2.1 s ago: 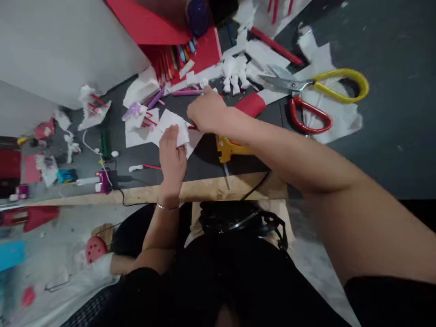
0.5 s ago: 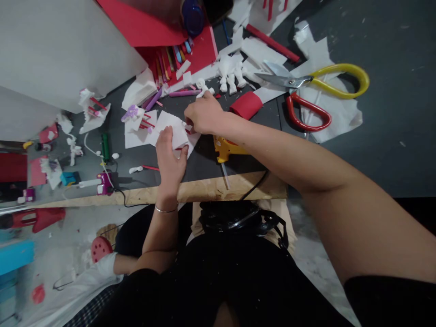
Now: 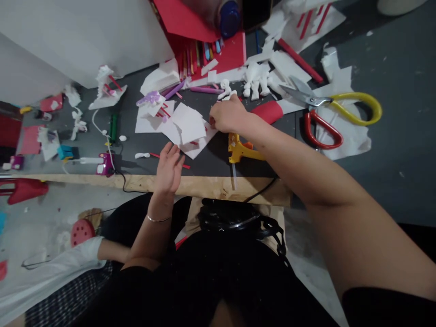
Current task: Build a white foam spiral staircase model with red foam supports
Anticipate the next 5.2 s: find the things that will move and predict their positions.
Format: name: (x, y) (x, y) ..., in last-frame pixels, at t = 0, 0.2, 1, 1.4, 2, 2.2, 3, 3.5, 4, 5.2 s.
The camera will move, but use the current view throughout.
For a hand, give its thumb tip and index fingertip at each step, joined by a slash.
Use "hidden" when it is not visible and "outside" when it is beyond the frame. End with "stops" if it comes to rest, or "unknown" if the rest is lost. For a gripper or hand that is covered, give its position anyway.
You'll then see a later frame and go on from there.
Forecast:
white foam spiral staircase model: (189, 128) (189, 128) (192, 128) (198, 128) (194, 115) (193, 115) (199, 116) (201, 118) (202, 117) (191, 119)
left hand: (177, 154)/(172, 142) (180, 153)/(176, 141) (189, 155)/(184, 146) (196, 144)/(186, 114) (191, 131)/(185, 93) (189, 131)/(183, 99) (203, 130)/(182, 104) (204, 132)/(183, 107) (207, 130)/(184, 110) (176, 125)/(178, 117)
right hand: (213, 124)/(213, 126) (219, 123)/(215, 125) (220, 110)/(213, 112) (232, 84)/(222, 82) unknown

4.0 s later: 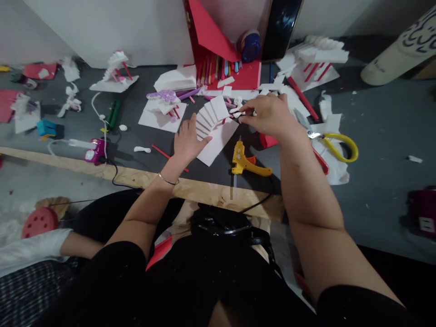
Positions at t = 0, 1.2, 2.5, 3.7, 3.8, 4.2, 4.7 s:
long red foam stick: (166, 155) (166, 155) (170, 159) (231, 147) (225, 147) (210, 152) (211, 150)
yellow hot glue gun: (245, 163) (245, 163) (245, 163) (245, 163) (245, 163) (243, 158) (261, 154)
curled red sheet scrap: (268, 141) (268, 141) (311, 110) (307, 124) stops
left hand: (216, 137)/(196, 114) (189, 127)/(190, 120) (174, 164)/(181, 162) (236, 148)/(230, 157) (228, 149)/(219, 159) (209, 155)/(212, 159) (208, 156)/(213, 159)
right hand: (240, 119)/(238, 117) (256, 154)/(251, 157) (271, 145)/(267, 142) (300, 148)/(296, 154) (282, 155)/(283, 160) (253, 169)/(249, 160) (272, 162)/(269, 156)

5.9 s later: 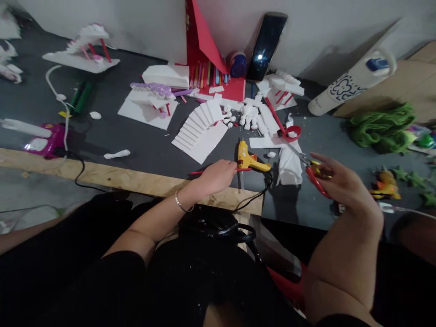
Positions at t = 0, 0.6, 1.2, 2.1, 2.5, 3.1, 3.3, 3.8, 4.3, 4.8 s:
long red foam stick: (204, 172) (224, 146) (203, 152) (203, 152) (204, 151) (204, 152) (205, 152) (199, 164) (201, 165) (199, 171)
scissors with red and yellow handles: (313, 168) (264, 187) (204, 182) (210, 169) (222, 165) (227, 166) (229, 165) (230, 168) (232, 169) (227, 171)
left hand: (233, 171)/(232, 176) (219, 150)/(222, 155) (197, 158)/(198, 166) (199, 155)/(198, 166) (203, 153)/(201, 162) (204, 154)/(202, 163) (206, 154)/(203, 162) (205, 155)/(205, 162) (192, 142)/(197, 147) (215, 150)/(212, 154)
right hand: (301, 174)/(307, 160) (270, 198)/(257, 179) (212, 192)/(220, 180) (212, 183)/(218, 176) (215, 179)/(221, 172) (217, 178)/(223, 171) (215, 178)/(223, 173) (216, 176)/(224, 172) (220, 176)/(227, 172) (220, 178)/(228, 173)

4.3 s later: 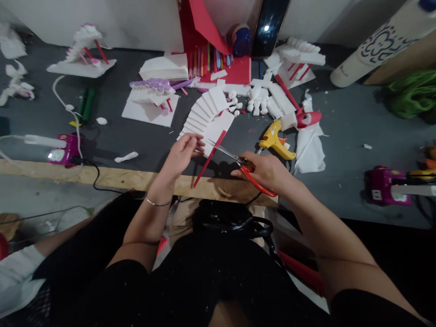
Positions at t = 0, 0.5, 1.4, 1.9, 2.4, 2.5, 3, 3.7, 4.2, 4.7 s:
long red foam stick: (209, 159) (206, 167) (229, 156) (235, 153) (235, 152) (234, 151) (237, 151) (240, 175) stops
scissors with red and yellow handles: (241, 164) (239, 166) (261, 154) (264, 151) (263, 149) (262, 149) (263, 149) (329, 156) (324, 160) (331, 163)
left hand: (197, 137)/(203, 141) (221, 142)/(219, 147) (245, 134)/(241, 141) (258, 132)/(246, 138) (254, 129)/(242, 138) (253, 129)/(243, 137) (258, 129)/(244, 138) (224, 121)/(213, 135) (216, 136)/(215, 138) (221, 133)/(218, 136)
right hand: (229, 169)/(237, 164) (230, 171)/(238, 166) (250, 159)/(257, 154) (251, 158)/(259, 149) (250, 155)/(260, 149) (249, 156)/(259, 146) (251, 154)/(258, 148) (308, 155)/(320, 153) (318, 172)/(326, 155) (224, 142)/(224, 138)

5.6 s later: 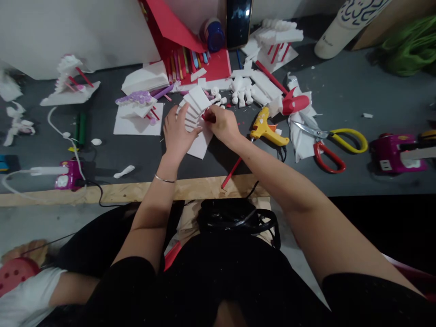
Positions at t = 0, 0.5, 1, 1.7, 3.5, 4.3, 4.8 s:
short red foam piece: (207, 116) (204, 115) (205, 115) (212, 135) (192, 141) (206, 146) (211, 147)
scissors with red and yellow handles: (328, 141) (328, 141) (328, 141) (328, 141) (370, 143) (236, 162) (237, 162)
left hand: (203, 127)/(189, 108) (200, 122)/(188, 103) (200, 123)/(189, 104) (209, 135)/(213, 140) (193, 146)/(188, 148) (207, 152)/(203, 155) (211, 150)/(206, 155)
right hand: (210, 124)/(203, 120) (209, 121)/(203, 118) (209, 122)/(202, 118) (220, 136)/(212, 139) (329, 151)/(356, 130) (224, 172)/(231, 157) (224, 175)/(231, 160)

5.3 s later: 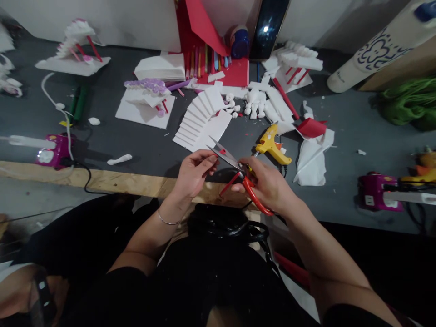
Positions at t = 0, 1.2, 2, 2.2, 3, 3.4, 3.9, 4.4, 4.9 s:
white foam spiral staircase model: (202, 119) (202, 119) (202, 119) (202, 119) (202, 119) (202, 119) (210, 113) stops
short red foam piece: (221, 153) (233, 164) (219, 153) (214, 152) (216, 153) (216, 147) (216, 126) (216, 117) (216, 117)
scissors with red and yellow handles: (244, 174) (257, 182) (321, 178) (318, 174) (322, 174) stops
left hand: (221, 157)/(213, 160) (238, 168)/(232, 167) (222, 153)/(220, 158) (216, 152)/(214, 158) (213, 156)/(219, 157) (214, 151)/(217, 150) (213, 126)/(205, 101) (210, 120)/(205, 98) (212, 122)/(203, 99)
right hand: (230, 184)/(237, 170) (244, 188)/(247, 177) (309, 179)/(310, 172) (315, 182)/(313, 168) (224, 152)/(220, 158) (219, 150)/(216, 151) (217, 131)/(213, 128) (217, 122)/(212, 119) (214, 120)/(208, 117)

